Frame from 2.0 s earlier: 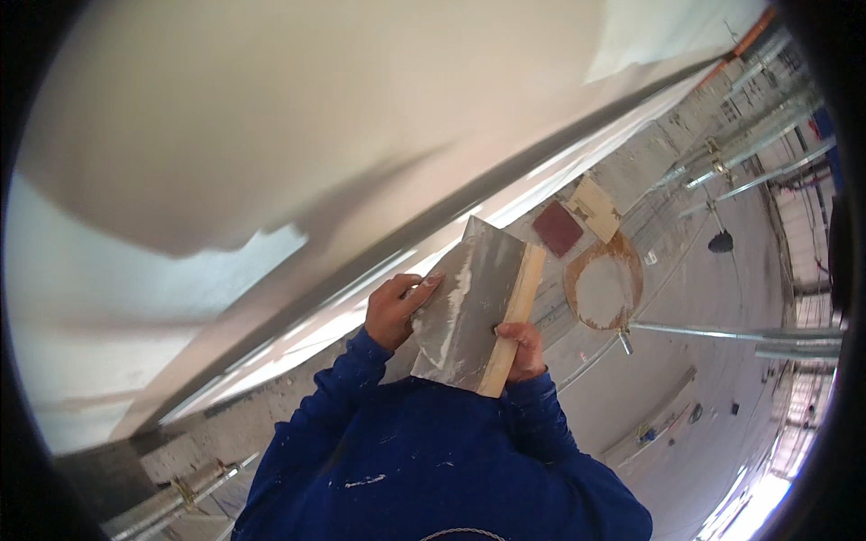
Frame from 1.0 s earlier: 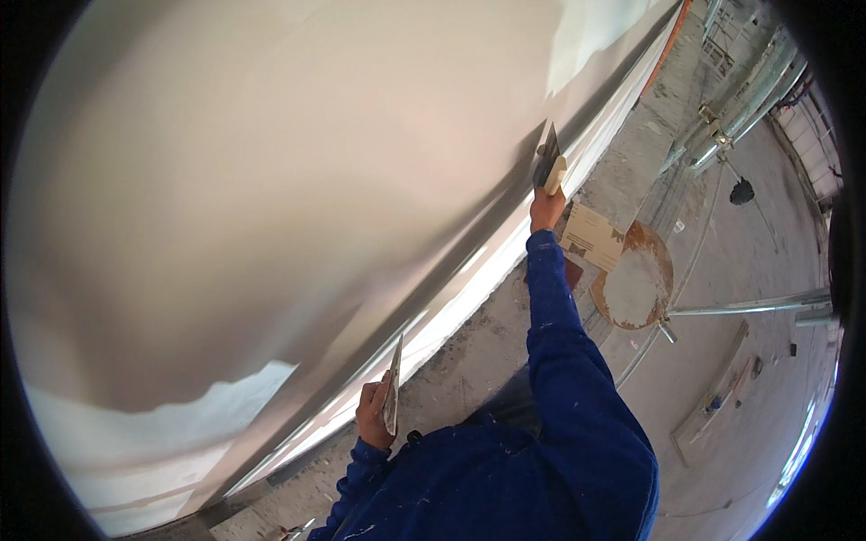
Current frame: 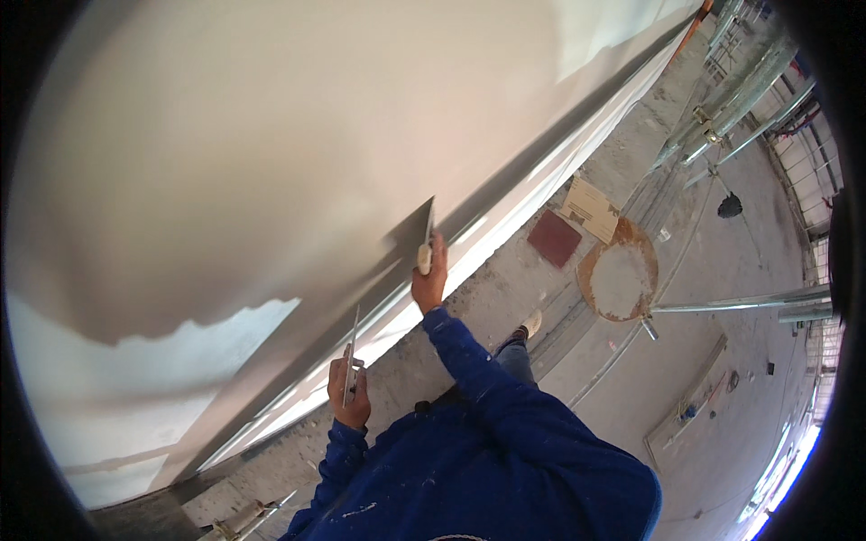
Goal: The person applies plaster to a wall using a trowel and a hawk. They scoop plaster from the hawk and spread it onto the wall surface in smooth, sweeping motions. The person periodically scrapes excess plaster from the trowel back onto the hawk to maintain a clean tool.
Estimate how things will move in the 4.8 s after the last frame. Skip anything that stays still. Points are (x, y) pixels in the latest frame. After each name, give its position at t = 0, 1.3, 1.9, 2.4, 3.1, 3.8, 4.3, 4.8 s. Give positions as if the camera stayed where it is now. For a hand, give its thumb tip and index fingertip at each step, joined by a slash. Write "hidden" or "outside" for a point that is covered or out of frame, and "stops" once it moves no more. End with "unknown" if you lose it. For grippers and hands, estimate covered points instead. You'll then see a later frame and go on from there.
wide rectangular steel skimming blade with wooden grip: (428, 237) (522, 326) (500, 346) (567, 160) (562, 128) (560, 147) (555, 128) (527, 179)
putty knife with yellow and black handle: (350, 362) (390, 338) (445, 322) (397, 329) (404, 319) (402, 319) (401, 317) (399, 324)
left hand: (361, 372)/(354, 356) (403, 375)/(417, 372) (415, 337)/(438, 308) (396, 346)/(395, 318) (404, 339)/(405, 325) (407, 336)/(405, 329) (406, 337)/(404, 331) (413, 343)/(408, 334)
right hand: (419, 261)/(435, 233) (534, 344)/(537, 318) (525, 357)/(506, 335) (556, 173)/(559, 173) (554, 151)/(564, 137) (545, 161)/(557, 153) (547, 152)/(558, 134) (513, 198)/(523, 187)

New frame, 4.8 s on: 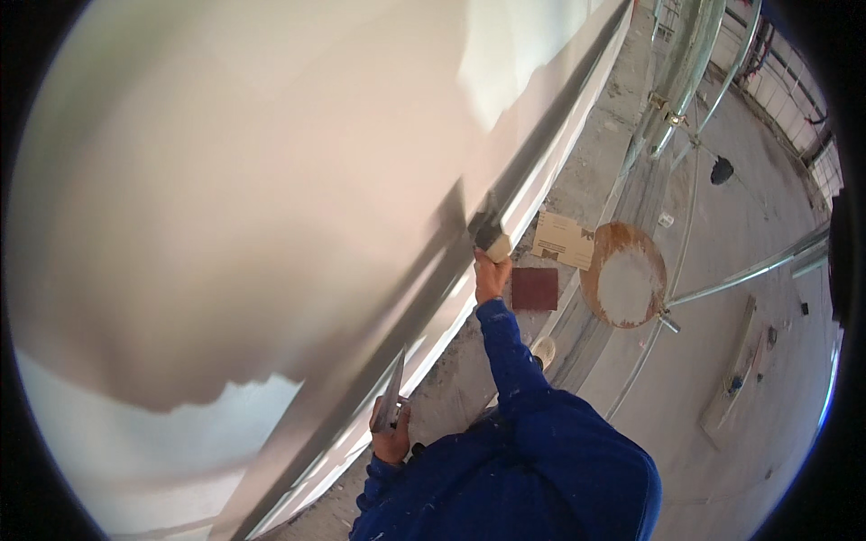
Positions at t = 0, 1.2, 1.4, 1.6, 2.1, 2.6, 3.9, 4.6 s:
wide rectangular steel skimming blade with wooden grip: (489, 230) (644, 418) (684, 412) (741, 432) (756, 460) (686, 457) (726, 473) (759, 457)
putty knife with yellow and black handle: (391, 395) (634, 391) (649, 366) (625, 342) (603, 295) (658, 270) (762, 378) (758, 334)
left hand: (407, 410)/(401, 402) (607, 387)/(648, 369) (617, 365)/(656, 353) (604, 359)/(627, 340) (602, 316)/(598, 314) (653, 288)/(649, 287) (750, 396)/(745, 397) (751, 349)/(745, 355)
right hand: (479, 252)/(487, 239) (668, 414)/(652, 407) (700, 419)/(687, 408) (755, 445)/(755, 430) (763, 459)/(768, 445) (692, 462)/(688, 463) (727, 492)/(728, 483) (756, 472)/(755, 470)

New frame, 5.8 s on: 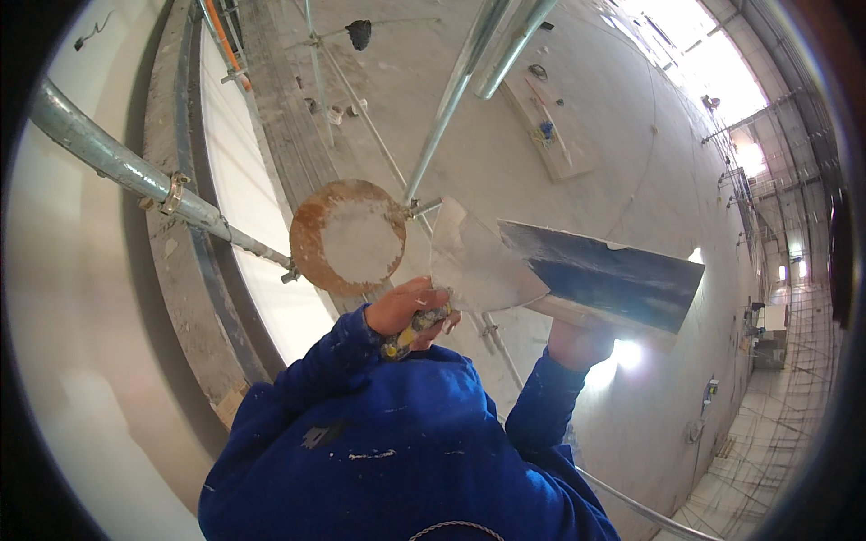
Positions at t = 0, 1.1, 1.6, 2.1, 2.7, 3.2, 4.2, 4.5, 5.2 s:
wide rectangular steel skimming blade with wooden grip: (606, 281) (512, 307) (503, 305) (511, 314) (542, 323) (602, 363) (607, 385) (559, 370) (542, 366)
putty knife with yellow and black handle: (467, 273) (428, 260) (444, 270) (367, 237) (422, 243) (519, 320) (543, 335) (541, 320) (489, 398)
left hand: (441, 291)/(451, 305) (424, 295)/(435, 268) (400, 273)/(440, 248) (383, 267)/(383, 262) (414, 271)/(418, 265) (497, 333)/(491, 340) (534, 373)/(532, 357) (514, 382)/(518, 371) (505, 381)/(503, 367)
right hand: (587, 322)/(616, 287) (547, 307)/(534, 298) (537, 302)/(516, 290) (537, 300)/(532, 298) (561, 329)/(553, 327) (590, 384)/(598, 373) (595, 405)/(604, 385) (550, 392)/(552, 370) (534, 384)/(527, 365)

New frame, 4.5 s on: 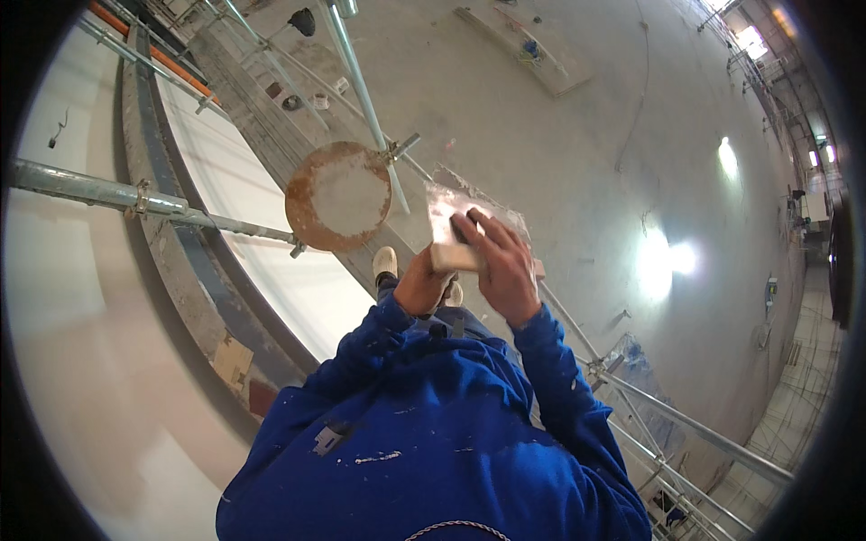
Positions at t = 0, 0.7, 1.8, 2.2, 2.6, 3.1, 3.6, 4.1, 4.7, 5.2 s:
wide rectangular steel skimming blade with wooden grip: (474, 231) (464, 235) (480, 229) (449, 240) (450, 224) (478, 220) (447, 255) (527, 212) (535, 189) (517, 234)
putty knife with yellow and black handle: (463, 187) (433, 296) (450, 207) (437, 205) (422, 217) (433, 214) (426, 202) (427, 210) (463, 240) (409, 235)
left hand: (452, 268)/(458, 255) (444, 270)/(445, 257) (458, 248)/(458, 230) (442, 253)/(441, 242) (438, 257)/(434, 250) (439, 249)/(435, 242) (438, 249)/(434, 236) (428, 249)/(429, 248) (443, 269)/(446, 270) (424, 253)/(419, 253)
right hand: (480, 266)/(455, 229) (466, 263)/(434, 235) (498, 268)/(481, 229) (485, 263)/(466, 225) (482, 246)/(463, 209) (493, 250)/(478, 212) (471, 283)/(453, 243) (537, 238)/(525, 206) (551, 226)/(538, 192) (533, 266)/(528, 234)

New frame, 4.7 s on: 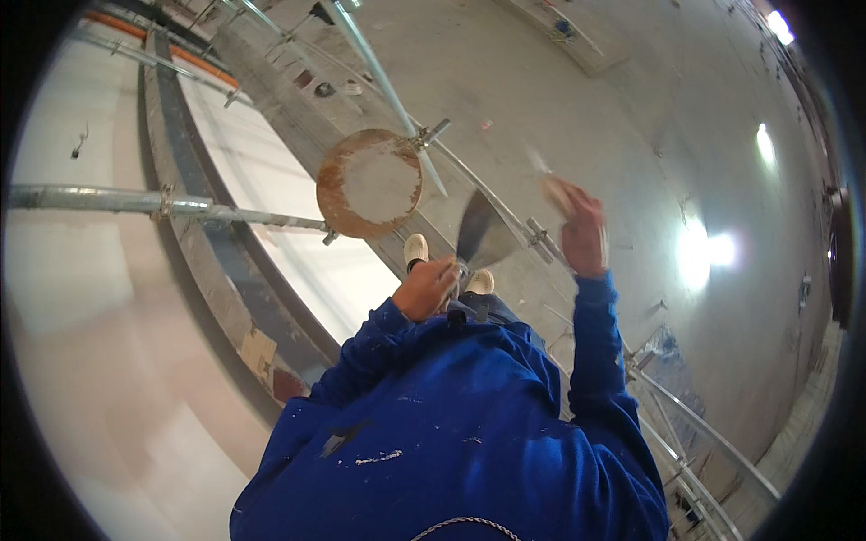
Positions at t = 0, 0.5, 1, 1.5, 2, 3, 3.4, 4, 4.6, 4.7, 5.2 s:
wide rectangular steel skimming blade with wooden grip: (553, 187) (537, 233) (540, 216) (452, 215) (457, 221) (432, 167) (439, 225) (441, 233) (436, 233) (437, 227) (439, 225)
putty knife with yellow and black handle: (478, 239) (427, 230) (439, 239) (388, 210) (403, 223) (419, 200) (440, 213) (436, 216) stops
left hand: (455, 269)/(460, 270) (442, 249)/(438, 249) (443, 257)/(441, 263) (393, 231)/(396, 235) (408, 243)/(411, 246) (422, 213)/(423, 213) (444, 234)/(444, 229) (444, 237)/(444, 230) (437, 234)/(438, 232) stops
right hand: (570, 227)/(557, 190) (552, 268)/(548, 234) (545, 252)/(544, 219) (468, 247)/(463, 218) (468, 238)/(464, 225) (446, 177)/(439, 168) (451, 231)/(438, 223) stops

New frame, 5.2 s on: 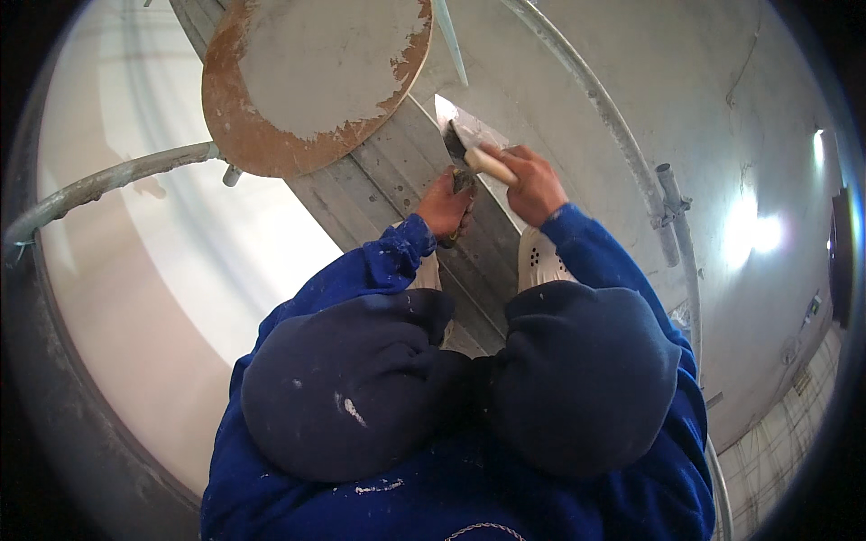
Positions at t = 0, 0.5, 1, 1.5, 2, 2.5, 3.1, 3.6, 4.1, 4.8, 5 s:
wide rectangular steel skimming blade with wooden grip: (480, 153) (455, 183) (470, 151) (568, 129) (558, 142) (579, 135) (530, 193) (570, 170) (562, 145) (558, 112) (608, 112)
putty knife with yellow and black handle: (459, 137) (456, 140) (452, 141) (460, 141) (424, 117) (455, 152) (461, 147) (425, 93) (451, 112) (426, 168) (412, 133)
left hand: (474, 189)/(473, 188) (469, 195)/(471, 179) (466, 195)/(460, 178) (463, 187)/(459, 185) (410, 142)/(432, 158) (420, 171)/(427, 203) (434, 161)/(439, 191) (413, 119)/(422, 143) (440, 142)/(446, 168) (417, 191)/(404, 209) (401, 161)/(401, 182)
right hand: (506, 194)/(476, 155) (498, 206)/(467, 167) (500, 184)/(477, 142) (573, 168)/(573, 139) (577, 172)/(562, 141) (576, 166)/(553, 144) (540, 224)/(505, 210) (573, 198)/(562, 176) (567, 176)/(552, 146) (572, 135)/(547, 107) (604, 137)/(601, 106)

